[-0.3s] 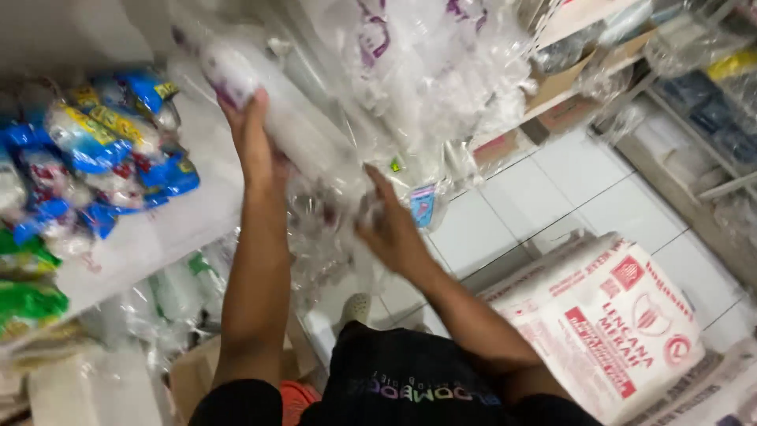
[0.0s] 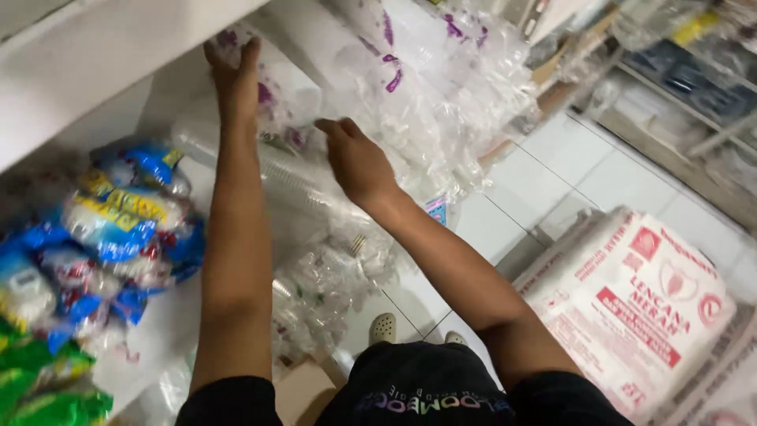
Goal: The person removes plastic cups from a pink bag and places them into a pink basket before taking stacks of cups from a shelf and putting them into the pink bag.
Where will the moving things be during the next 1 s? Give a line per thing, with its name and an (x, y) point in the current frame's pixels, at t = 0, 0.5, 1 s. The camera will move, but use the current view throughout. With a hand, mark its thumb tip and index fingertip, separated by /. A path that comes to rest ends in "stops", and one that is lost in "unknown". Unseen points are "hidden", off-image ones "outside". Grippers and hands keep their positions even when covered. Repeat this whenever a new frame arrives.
plastic-wrapped stack of clear cups with purple print: (274, 95) (325, 116) hidden
left hand: (256, 50)/(202, 40) (384, 219)/(377, 197) (568, 333)/(583, 312)
right hand: (334, 147)/(321, 124) (461, 238)/(466, 219) outside

